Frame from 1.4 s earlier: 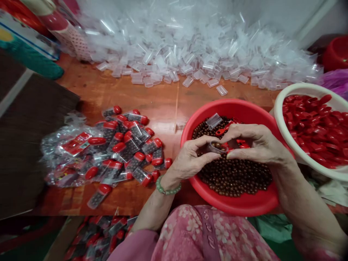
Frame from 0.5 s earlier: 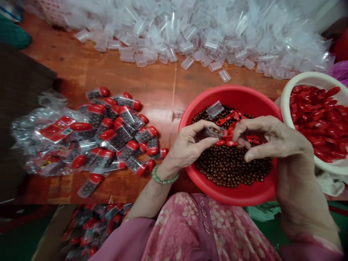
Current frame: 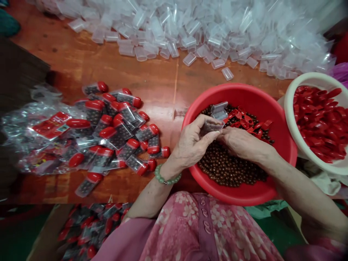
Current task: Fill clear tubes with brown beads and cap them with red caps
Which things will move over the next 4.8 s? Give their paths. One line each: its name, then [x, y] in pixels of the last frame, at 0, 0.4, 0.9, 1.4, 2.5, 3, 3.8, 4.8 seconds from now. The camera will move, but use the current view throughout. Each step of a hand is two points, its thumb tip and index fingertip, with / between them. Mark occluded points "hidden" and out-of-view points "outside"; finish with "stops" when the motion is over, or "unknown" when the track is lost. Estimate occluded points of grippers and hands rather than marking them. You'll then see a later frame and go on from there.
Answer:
clear plastic tube: [212, 127] [213, 128] [208, 124] [205, 120] [218, 128] [215, 128] [217, 131] [215, 128]
red cap: [231, 135] [250, 108] [231, 117] [218, 126] [230, 113] [223, 121] [224, 124] [217, 120]
left hand: [221, 132]/[220, 126] [223, 134]/[222, 129] [220, 127]/[220, 122] [215, 122]/[214, 115] [226, 133]/[227, 126] [223, 131]/[225, 130] [223, 136]/[227, 133] [224, 132]/[225, 131]
right hand: [225, 142]/[217, 144] [241, 109]/[242, 102] [232, 115]/[236, 104] [221, 132]/[218, 127] [230, 117]/[227, 103] [226, 125]/[219, 111] [226, 132]/[218, 120] [209, 137]/[206, 107]

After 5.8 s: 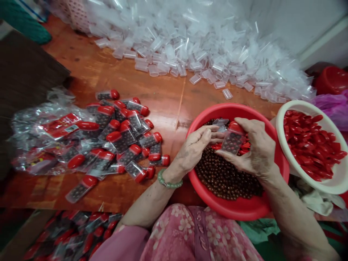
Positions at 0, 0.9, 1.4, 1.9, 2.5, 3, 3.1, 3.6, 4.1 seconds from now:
clear plastic tube: [232, 141] [221, 143] [119, 125] [132, 135] [144, 144] stops
red cap: [236, 128] [225, 136] [125, 113] [133, 125] [140, 136] stops
clear plastic tube: [219, 129] [219, 129] [219, 129] [218, 130] [210, 138] [211, 145] [209, 146] [206, 151] [214, 142]
left hand: [216, 130]/[222, 131] [229, 150]/[226, 149] [151, 114]/[159, 118] unknown
right hand: [218, 149]/[234, 118] [212, 152]/[218, 126] [229, 140]/[227, 140] [217, 136]/[216, 131] [207, 142]/[204, 139] [210, 152]/[208, 145] [210, 150]/[207, 147] [203, 161]/[197, 152] [212, 154]/[205, 139]

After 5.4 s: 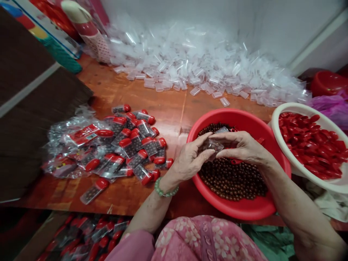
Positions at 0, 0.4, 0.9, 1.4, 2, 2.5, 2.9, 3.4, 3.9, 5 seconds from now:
clear plastic tube: [214, 146] [212, 145] [207, 146] [212, 147] [208, 144] [203, 141] [199, 137] [205, 140] [208, 144] [203, 142]
red cap: hidden hidden hidden [225, 152] [225, 132] [218, 137] [211, 139] [222, 127] [215, 136] [204, 133]
left hand: [214, 151]/[214, 132] [214, 152]/[216, 138] [213, 150]/[212, 144] [215, 150]/[217, 144] [218, 151]/[217, 146] [213, 146]/[214, 141] [210, 143]/[212, 137] [212, 146]/[215, 140] [216, 150]/[216, 148] [214, 145]/[215, 148]
right hand: [215, 158]/[205, 139] [215, 153]/[216, 146] [224, 150]/[224, 148] [218, 153]/[215, 155] [224, 128]/[225, 127] [229, 127]/[231, 125] [218, 145]/[211, 140] [224, 136]/[223, 123] [220, 145]/[218, 134] [204, 154]/[204, 126]

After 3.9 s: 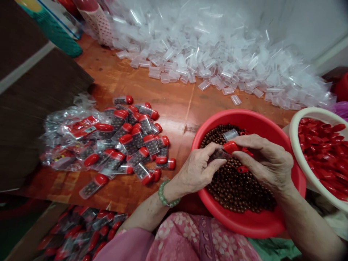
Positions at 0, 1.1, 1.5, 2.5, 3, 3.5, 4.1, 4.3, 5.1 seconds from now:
clear plastic tube: [219, 154] [222, 154] [222, 155] [216, 157] [131, 135] [138, 143] stops
red cap: [230, 147] [223, 143] [223, 144] [215, 146] [137, 128] [137, 134] stops
clear plastic tube: [231, 135] [231, 135] [231, 135] [231, 135] [231, 135] [227, 140] [234, 148] [233, 145] [217, 143]
left hand: [226, 159]/[226, 156] [226, 155]/[226, 158] [225, 157]/[225, 159] [215, 154]/[221, 150] [144, 126]/[137, 125] [205, 144]/[204, 129] [228, 149]/[230, 145] [228, 148]/[231, 137] [210, 136]/[217, 125]
right hand: [232, 154]/[233, 144] [212, 162]/[217, 132] [212, 165]/[213, 138] [213, 167]/[215, 129] [230, 138]/[229, 130] [226, 142]/[228, 140] [234, 161]/[226, 141] [230, 160]/[227, 142] [224, 143]/[219, 138]

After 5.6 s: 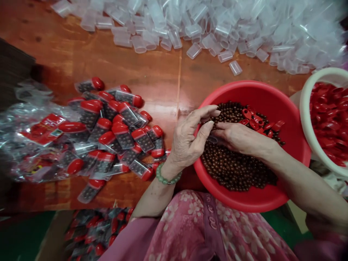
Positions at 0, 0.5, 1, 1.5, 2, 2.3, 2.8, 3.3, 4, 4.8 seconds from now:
clear plastic tube: [214, 136] [215, 137] [214, 134] [223, 147] [244, 155] [245, 154] [246, 160] [244, 157] [245, 155] [231, 137]
red cap: hidden hidden hidden hidden hidden hidden hidden hidden [247, 135] [245, 115]
left hand: [213, 124]/[221, 109] [214, 125]/[223, 109] [212, 122]/[223, 109] [214, 132]/[227, 116] [241, 163]/[244, 130] [246, 160]/[248, 135] [245, 164]/[241, 159] [246, 161]/[245, 159] [252, 160]/[250, 153] [248, 145]/[239, 133]
right hand: [219, 139]/[213, 138] [218, 138]/[216, 135] [216, 142]/[208, 141] [220, 158]/[210, 146] [244, 165]/[229, 152] [246, 160]/[237, 157] [249, 166]/[240, 160] [247, 164]/[262, 163] [247, 129]/[244, 128] [249, 121]/[244, 114]

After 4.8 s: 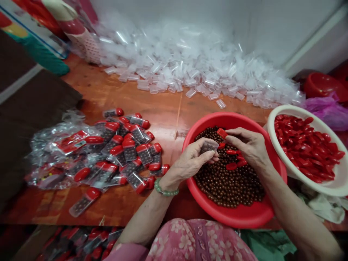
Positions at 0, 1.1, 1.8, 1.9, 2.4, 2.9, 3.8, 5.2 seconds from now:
clear plastic tube: [209, 146] [208, 149] [208, 150] [208, 149] [208, 151] [205, 154] [210, 151] [210, 150]
red cap: [222, 133] [214, 145] [215, 145] [214, 144] [215, 147] [210, 148] [216, 146] [210, 142]
left hand: [221, 152]/[218, 146] [218, 152]/[216, 156] [219, 148]/[217, 156] [218, 148]/[217, 155] [218, 154]/[217, 156] [217, 149]/[211, 160] [218, 154]/[218, 155] [215, 148]/[213, 152]
right hand: [225, 137]/[223, 133] [222, 150]/[217, 151] [221, 151]/[217, 151] [221, 151]/[216, 151] [225, 155]/[216, 151] [223, 159]/[211, 156] [219, 155]/[213, 140] [207, 159]/[210, 132]

